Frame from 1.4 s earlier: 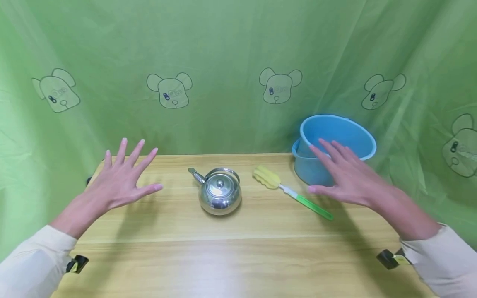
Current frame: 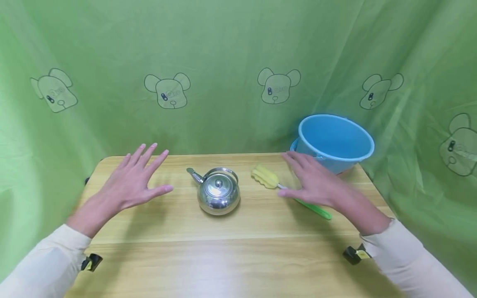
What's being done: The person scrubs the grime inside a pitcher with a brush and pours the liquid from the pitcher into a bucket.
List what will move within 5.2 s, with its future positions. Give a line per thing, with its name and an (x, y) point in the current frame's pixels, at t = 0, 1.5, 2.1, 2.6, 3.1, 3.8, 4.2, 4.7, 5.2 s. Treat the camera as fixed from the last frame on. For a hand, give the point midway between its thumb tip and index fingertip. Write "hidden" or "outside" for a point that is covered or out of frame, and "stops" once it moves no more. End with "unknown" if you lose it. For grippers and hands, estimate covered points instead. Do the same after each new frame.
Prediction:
right hand: (292, 171) (268, 181) (259, 184) (253, 190) (248, 192) (246, 192) (247, 191) (249, 192) (251, 192)

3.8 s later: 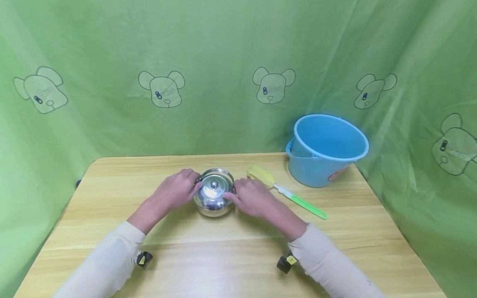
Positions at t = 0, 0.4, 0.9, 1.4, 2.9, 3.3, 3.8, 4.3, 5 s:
stainless steel teapot: (215, 195) (214, 196) (215, 197) (216, 199) (220, 206) stops
round steel lid with knob: (215, 186) (215, 186) (215, 188) (216, 189) (220, 197) stops
left hand: (213, 180) (212, 180) (211, 182) (211, 185) (212, 194) (213, 196) stops
right hand: (241, 191) (242, 190) (244, 191) (246, 192) (249, 197) (250, 198) (250, 199) (249, 199) (250, 195)

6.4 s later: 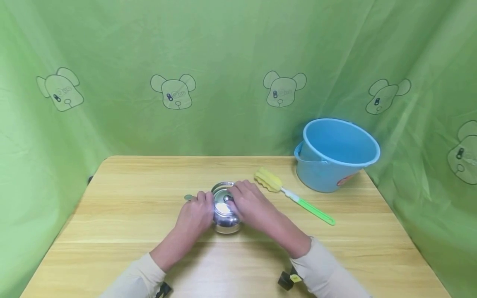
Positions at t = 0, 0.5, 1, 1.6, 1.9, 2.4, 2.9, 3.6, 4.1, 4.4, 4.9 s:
right hand: (240, 195) (240, 195) (240, 196) (241, 196) (241, 196) (241, 196) (242, 195) (242, 195) (244, 194) (247, 193) (250, 191)

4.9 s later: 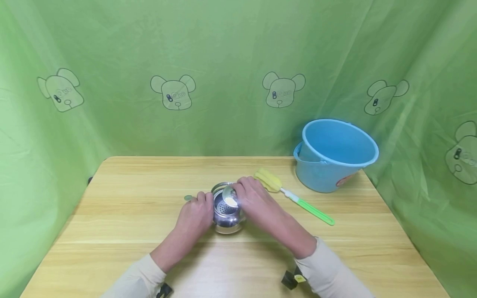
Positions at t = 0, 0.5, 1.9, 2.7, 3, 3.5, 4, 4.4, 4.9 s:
round steel lid with knob: (233, 195) (238, 192) (249, 190) (252, 190) (253, 192) (254, 192) (255, 193) stops
right hand: (249, 192) (254, 188) (263, 185) (268, 185) (269, 186) (270, 187) stops

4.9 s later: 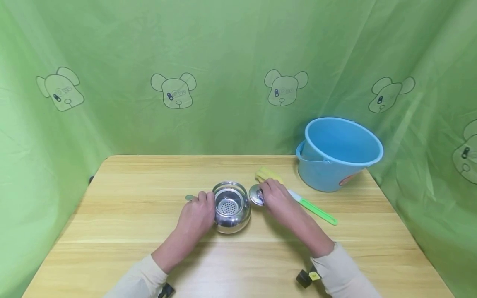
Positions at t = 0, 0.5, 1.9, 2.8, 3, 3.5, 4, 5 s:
right hand: (273, 189) (273, 189) (269, 189) (269, 190) (269, 190) (268, 187) (264, 185) (248, 190)

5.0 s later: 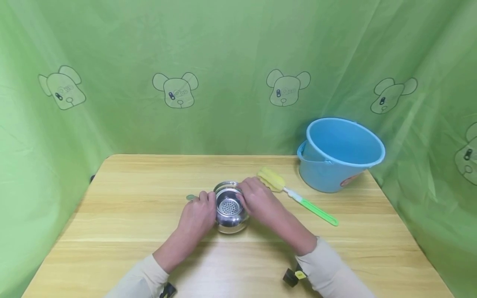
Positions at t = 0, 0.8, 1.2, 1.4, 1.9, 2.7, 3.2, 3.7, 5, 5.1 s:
perforated steel strainer basket: (230, 203) (230, 203) (229, 202) (229, 202) (229, 201) (229, 201) (229, 200) (230, 199) (233, 191) (233, 190)
right hand: (249, 190) (249, 188) (249, 187) (249, 187) (251, 189) (250, 188) (249, 187) (250, 186) (251, 180) (252, 179)

